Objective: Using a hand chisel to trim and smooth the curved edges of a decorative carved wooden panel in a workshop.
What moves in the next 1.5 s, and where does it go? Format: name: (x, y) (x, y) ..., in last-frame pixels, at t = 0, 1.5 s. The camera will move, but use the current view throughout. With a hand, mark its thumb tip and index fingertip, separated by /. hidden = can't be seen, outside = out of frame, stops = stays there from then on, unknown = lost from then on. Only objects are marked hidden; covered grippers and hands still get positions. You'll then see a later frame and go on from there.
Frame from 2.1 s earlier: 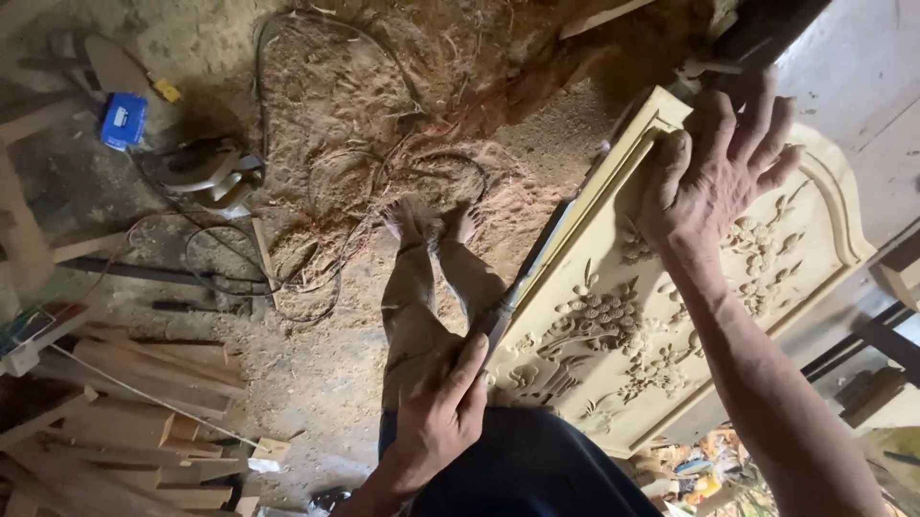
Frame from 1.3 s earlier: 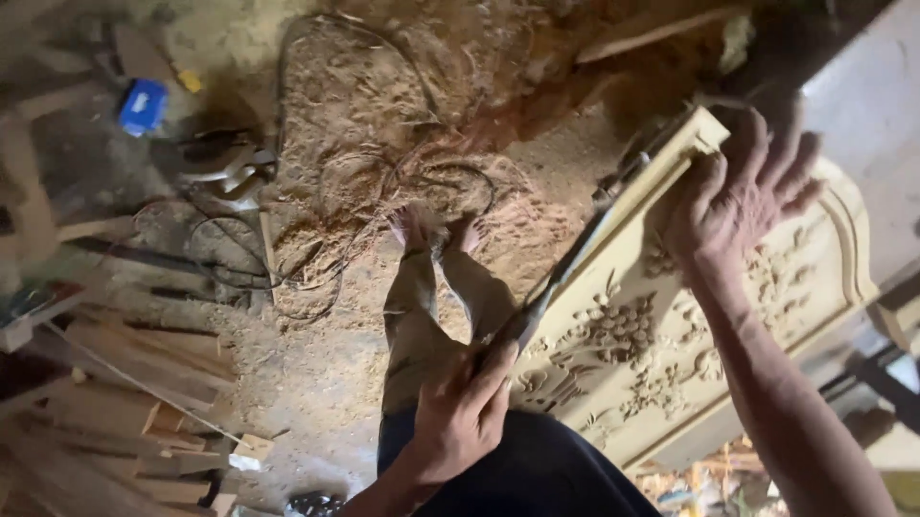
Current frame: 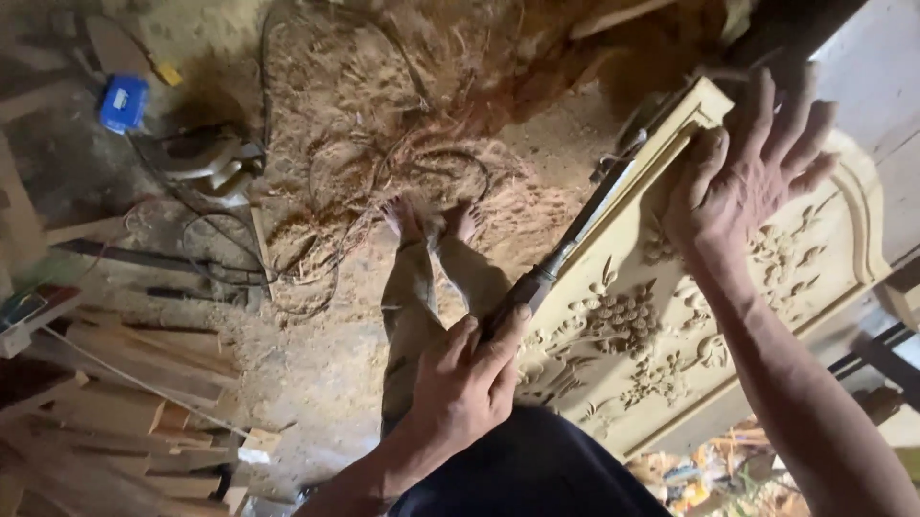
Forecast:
wooden-handled flat chisel: (543, 277) (424, 439)
left hand: (509, 345)/(521, 314) (409, 498)/(395, 477)
right hand: (717, 135)/(769, 66) (728, 126)/(746, 83)

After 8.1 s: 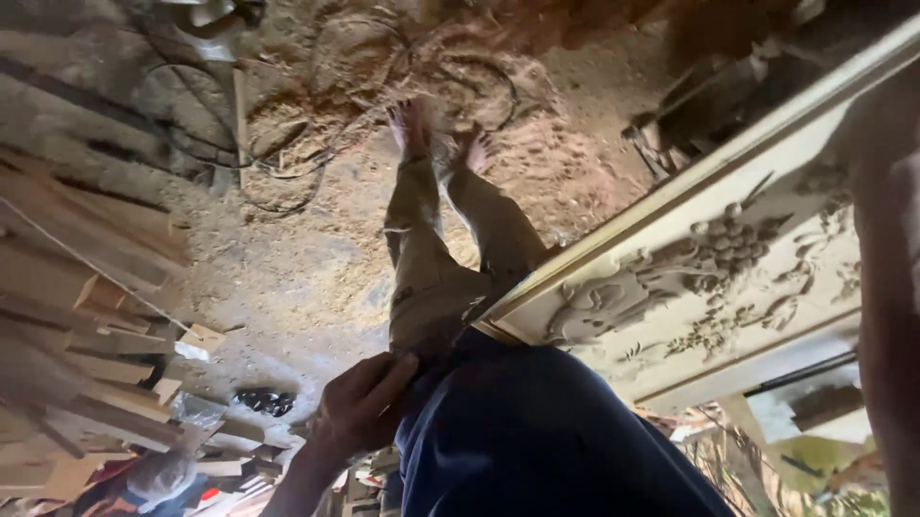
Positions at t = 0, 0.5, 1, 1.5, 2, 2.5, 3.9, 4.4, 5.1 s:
wooden-handled flat chisel: (451, 337) (469, 319) (463, 313) (531, 282) (374, 305) (377, 351) (382, 361) (382, 360) (388, 350)
carved wooden panel: hidden hidden (807, 241) (804, 242) (752, 194) (770, 213) (736, 252) stops
left hand: (418, 383)/(410, 362) (428, 369)/(428, 343) (424, 365)/(423, 340) (489, 329)/(505, 302) (368, 383)/(341, 344) (364, 428)/(341, 397) (350, 415)/(345, 386) (349, 416)/(342, 389) (354, 402)/(354, 377)

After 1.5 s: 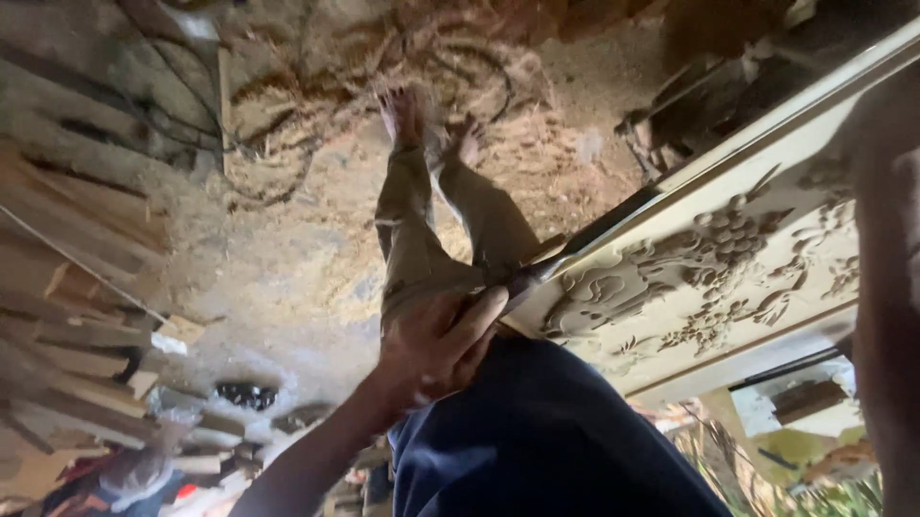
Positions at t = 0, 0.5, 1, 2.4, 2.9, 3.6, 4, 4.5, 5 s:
wooden-handled flat chisel: (535, 274) (372, 297) (375, 344) (378, 355) (377, 355) (384, 344) (392, 342) (377, 356) (388, 335)
carved wooden panel: (791, 241) (742, 191) (765, 200) (733, 238) (729, 243) (727, 241) (747, 215) (731, 225) (726, 253)
left hand: (491, 323)/(510, 294) (365, 377)/(337, 337) (361, 424)/(337, 391) (343, 411)/(339, 381) (342, 412)/(336, 384) (348, 398)/(349, 371) (362, 384)/(363, 356) (342, 403)/(343, 378) (348, 387)/(349, 363)
right hand: (850, 66)/(854, 72) (804, 47)/outside (662, 139)/(666, 114) (543, 250)/(605, 212) (545, 250)/(606, 212) (540, 248)/(603, 206) (550, 250)/(622, 191) (545, 254)/(616, 201) (541, 249)/(608, 203)

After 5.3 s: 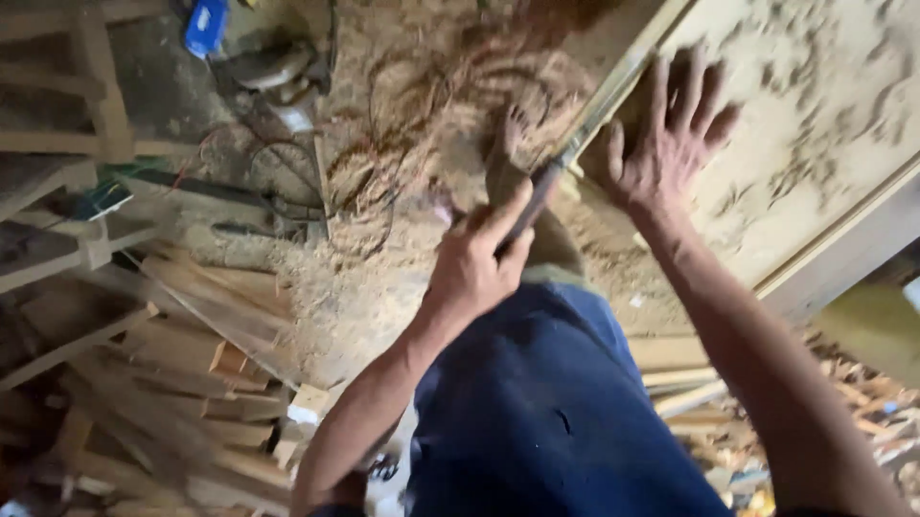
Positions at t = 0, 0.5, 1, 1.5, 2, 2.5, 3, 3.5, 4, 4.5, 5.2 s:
wooden-handled flat chisel: (556, 165) (475, 262) (436, 291) (324, 317) (379, 307) (394, 309) (373, 271) (433, 219) (614, 83) (628, 67) (639, 51)
carved wooden panel: (831, 72) (828, 78) (828, 78) (828, 78) (828, 78) (828, 78) (825, 55) (823, 43) (827, 54) (820, 63) (836, 51)
left hand: (527, 235)/(526, 185) (444, 328)/(438, 283) (406, 363)/(399, 318) (334, 384)/(320, 336) (377, 371)/(362, 324) (391, 377)/(376, 324) (380, 342)/(357, 298) (441, 295)/(414, 248) (577, 168)/(590, 98) (592, 156)/(606, 88) (599, 136)/(620, 64)
right hand: (610, 120)/(661, 57) (569, 160)/(597, 83) (474, 168)/(480, 188) (510, 223)/(514, 196) (607, 264)/(632, 223) (534, 175)/(528, 157) outside outside outside outside outside

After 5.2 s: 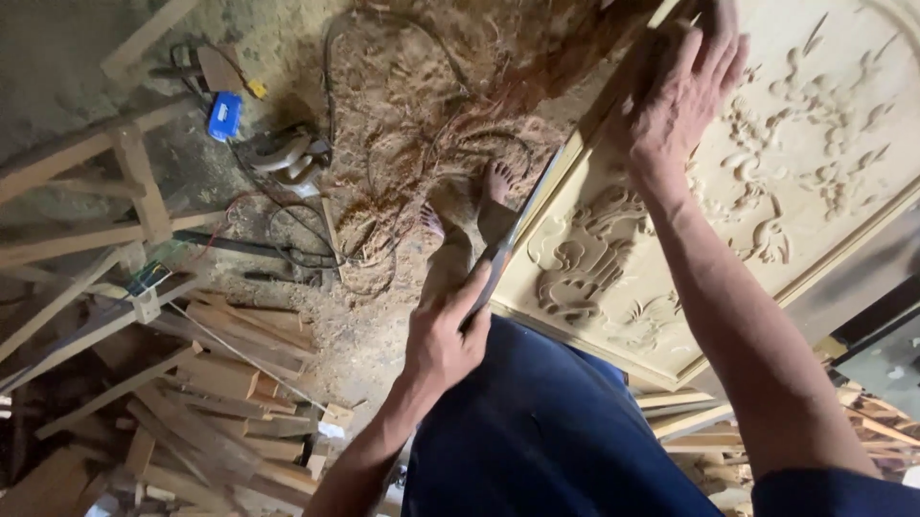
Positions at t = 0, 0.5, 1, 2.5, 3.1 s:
wooden-handled flat chisel: (505, 246) (508, 234) (526, 210) (502, 234) (507, 236)
left hand: (482, 305)/(483, 264) (488, 295)/(487, 253) (501, 272)/(502, 230) (479, 283)/(481, 247) (480, 291)/(486, 253)
right hand: (638, 59)/(675, 25) (632, 75)/(669, 26) (629, 81)/(672, 29) (629, 66)/(681, 26) (629, 80)/(673, 32)

